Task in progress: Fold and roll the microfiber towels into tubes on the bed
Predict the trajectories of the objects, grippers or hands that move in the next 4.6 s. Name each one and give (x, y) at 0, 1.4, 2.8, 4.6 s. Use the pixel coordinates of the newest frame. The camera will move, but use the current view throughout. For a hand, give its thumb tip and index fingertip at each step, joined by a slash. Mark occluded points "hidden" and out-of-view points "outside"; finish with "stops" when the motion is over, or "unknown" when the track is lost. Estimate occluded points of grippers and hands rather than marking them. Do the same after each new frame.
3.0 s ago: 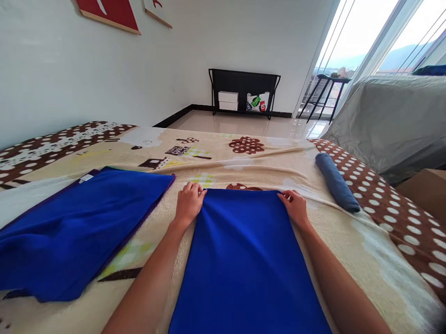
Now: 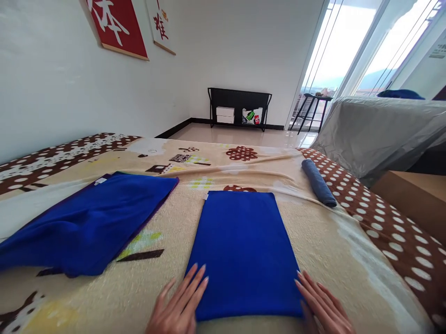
right hand: (300, 303)/(292, 280) (313, 296)/(306, 289) (290, 287)/(291, 277) (310, 296)/(308, 294)

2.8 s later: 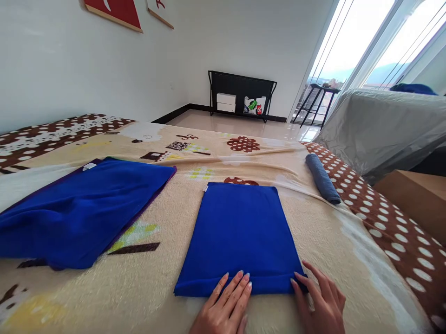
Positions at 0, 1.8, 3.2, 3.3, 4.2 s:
blue microfiber towel: (241, 239) (243, 249) (243, 243) (243, 241) (243, 245)
left hand: (236, 306)/(254, 286) (170, 299)/(174, 299) (229, 298)/(246, 274) (238, 289)/(248, 264) (171, 289)/(183, 276)
right hand: (293, 285)/(294, 275) (313, 295)/(310, 292) (264, 293)/(255, 271) (254, 288)/(249, 263) (306, 291)/(300, 275)

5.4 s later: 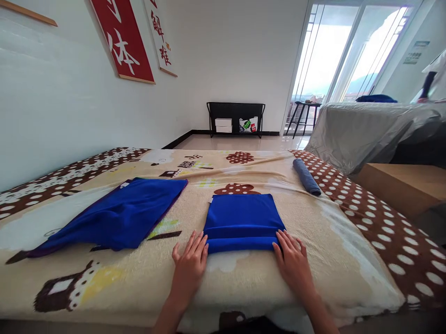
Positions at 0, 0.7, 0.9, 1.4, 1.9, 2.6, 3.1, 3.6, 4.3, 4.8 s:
left hand: (203, 248)/(207, 237) (207, 246)/(211, 233) (208, 245)/(213, 231) (208, 247)/(213, 233) (205, 247)/(209, 236) (199, 251)/(211, 242) (193, 251)/(203, 237) (222, 249)/(227, 233) (213, 201)/(212, 205) (212, 196)/(212, 197)
right hand: (277, 246)/(277, 234) (276, 243)/(276, 230) (275, 243)/(274, 230) (275, 243)/(274, 230) (275, 244)/(276, 230) (280, 251)/(271, 240) (287, 248)/(284, 246) (272, 248)/(266, 231) (268, 200)/(270, 202) (268, 195)/(269, 197)

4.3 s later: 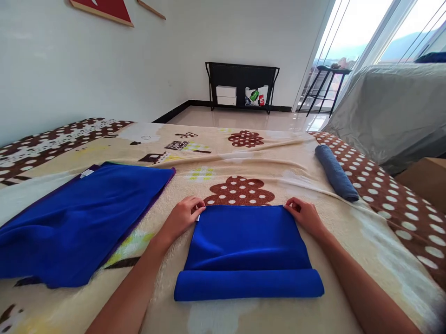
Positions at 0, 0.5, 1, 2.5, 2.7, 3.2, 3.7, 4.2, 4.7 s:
left hand: (206, 208)/(205, 211) (205, 199)/(206, 200) (220, 218)/(222, 201) (206, 284)/(211, 257) (194, 282)/(203, 254) (205, 275)/(206, 249) (224, 242)/(225, 218) (205, 251)/(212, 231) (188, 281)/(202, 269)
right hand: (286, 207)/(287, 209) (287, 200)/(286, 201) (273, 219)/(269, 200) (272, 289)/(266, 253) (287, 285)/(284, 253) (300, 273)/(297, 246) (275, 240)/(268, 220) (299, 247)/(288, 230) (308, 280)/(292, 267)

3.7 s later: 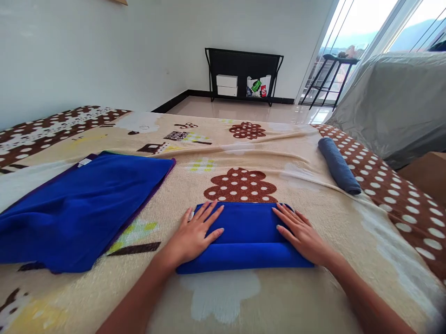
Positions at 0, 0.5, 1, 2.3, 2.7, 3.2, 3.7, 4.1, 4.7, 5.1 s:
blue microfiber towel: (245, 238) (251, 242) (246, 244) (244, 231) (243, 225) (250, 217) (294, 323) (313, 285) (318, 181) (319, 157)
left hand: (225, 232)/(226, 209) (206, 240)/(213, 221) (190, 268)/(204, 257) (218, 245)/(232, 225) (223, 239)/(225, 215) (212, 238)/(217, 223) outside/(278, 293) (274, 314)/(274, 277) (265, 302)/(271, 281) (265, 308)/(269, 291)
right hand: (275, 230)/(269, 211) (300, 237)/(290, 220) (308, 268)/(292, 256) (277, 239)/(265, 224) (273, 236)/(268, 213) (290, 225)/(287, 210) unknown

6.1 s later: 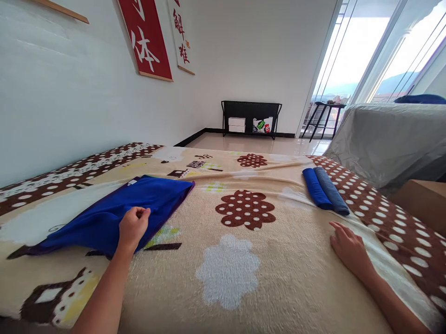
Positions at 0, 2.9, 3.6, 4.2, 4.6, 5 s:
blue microfiber towel: (122, 213) (340, 276) (339, 270) (262, 257) (255, 255) (253, 254)
pile of purple and blue towels: (38, 250) (129, 213) (125, 206) stops
left hand: (150, 211)/(147, 215) (195, 210)/(196, 203) unknown
right hand: (334, 236)/(330, 223) (376, 258)/(377, 258) (366, 258)/(367, 262) (283, 296)/(269, 280) (282, 287)/(266, 274) (277, 278)/(266, 267)

